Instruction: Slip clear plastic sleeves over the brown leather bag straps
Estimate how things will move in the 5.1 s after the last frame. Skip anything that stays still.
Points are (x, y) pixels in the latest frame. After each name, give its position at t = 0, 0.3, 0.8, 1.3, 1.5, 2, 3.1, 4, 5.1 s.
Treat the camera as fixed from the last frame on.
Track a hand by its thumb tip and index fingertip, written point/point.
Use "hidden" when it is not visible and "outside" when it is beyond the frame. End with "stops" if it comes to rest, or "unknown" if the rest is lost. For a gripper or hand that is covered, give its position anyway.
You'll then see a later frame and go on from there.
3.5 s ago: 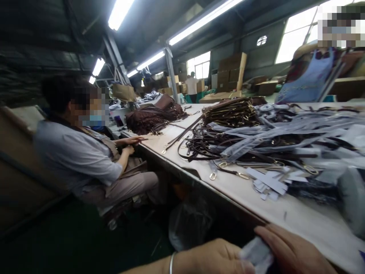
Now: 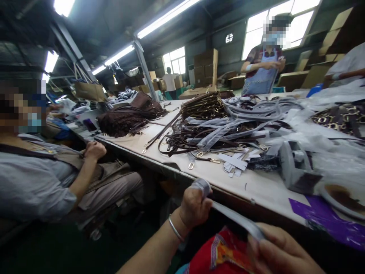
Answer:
brown strap in clear plastic sleeve: (220, 207) (232, 225) (211, 181) (217, 195) (227, 207) (229, 234) (230, 213) (238, 257) (228, 238)
left hand: (209, 200)/(211, 196) (228, 240)/(227, 258) (198, 169)/(208, 177) (219, 197)/(217, 187) (229, 222)/(228, 212) (226, 231)/(225, 257) (215, 196)/(238, 217) (243, 262)/outside (230, 245)/(233, 255)

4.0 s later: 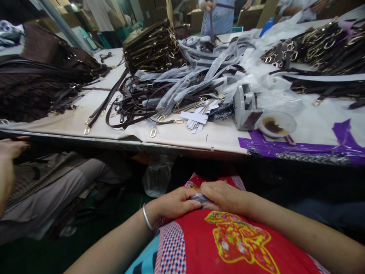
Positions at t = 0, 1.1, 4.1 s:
brown strap in clear plastic sleeve: (201, 200) (191, 192) (181, 179)
left hand: (203, 205)/(205, 211) (192, 197)/(196, 201) (177, 179)/(184, 180)
right hand: (202, 207)/(201, 197) (195, 205)/(192, 190) (210, 113)/(209, 120)

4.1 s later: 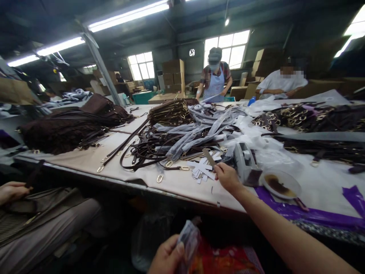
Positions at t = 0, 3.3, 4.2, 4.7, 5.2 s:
brown strap in clear plastic sleeve: (188, 242) (202, 268) (208, 251) hidden hidden
small white paper strip: (209, 158) hidden (211, 245) hidden hidden
left hand: (184, 241)/(190, 244) (211, 273)/outside (208, 255)/(213, 262) unknown
right hand: (216, 166)/(215, 172) (212, 265)/(214, 270) (250, 181)/(246, 177) (255, 158)/(256, 162) (258, 174)/(258, 178)

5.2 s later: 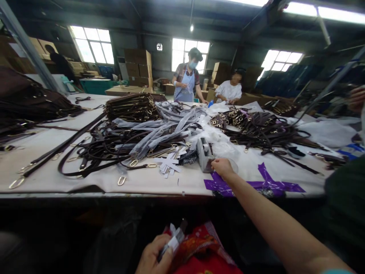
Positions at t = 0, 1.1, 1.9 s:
brown strap in clear plastic sleeve: hidden (157, 224) (163, 229)
piece of clear tape: (210, 159) hidden (172, 208)
right hand: (213, 163)/(213, 166) (164, 239)/(175, 247) (167, 229)/(170, 237)

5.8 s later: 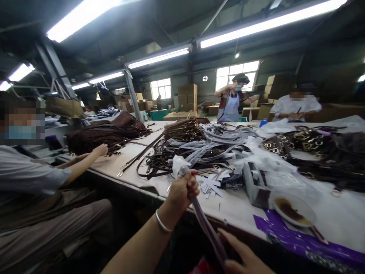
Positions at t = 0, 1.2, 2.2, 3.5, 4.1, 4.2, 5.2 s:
brown strap in clear plastic sleeve: (201, 217) (212, 233) (214, 223) (217, 247) (214, 265) (216, 262) (213, 249)
left hand: (193, 171)/(196, 174) (169, 165)/(169, 168) (206, 224)/(211, 229) (223, 238)/(224, 241) (219, 247)/outside (223, 255)/outside (212, 253)/(220, 264)
right hand: (221, 254)/(215, 229) (234, 263)/outside (227, 229)/(222, 231) (224, 254)/(212, 237) outside/(211, 247) (214, 272)/(210, 247) (214, 249)/(215, 260)

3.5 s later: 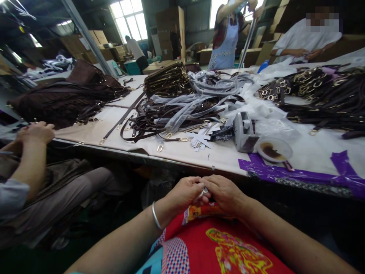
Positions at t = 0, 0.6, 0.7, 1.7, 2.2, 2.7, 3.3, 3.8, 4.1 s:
brown strap in clear plastic sleeve: (204, 191) (200, 203) (203, 201) (200, 194) (186, 181) (201, 185) (188, 176) (205, 185) (202, 192)
left hand: (209, 185)/(210, 186) (205, 192)/(208, 208) (209, 198)/(209, 210) (198, 202)/(206, 207) (171, 156)/(175, 154) (195, 194)/(197, 197) (173, 157)/(177, 163) (202, 198)/(200, 198) (200, 195)/(205, 210)
right hand: (210, 194)/(199, 184) (200, 212)/(199, 190) (200, 208)/(197, 191) (201, 193)/(201, 199) (197, 204)/(204, 217) (208, 188)/(208, 193) (194, 201)/(190, 200) (217, 183)/(217, 193) (201, 185)/(204, 190)

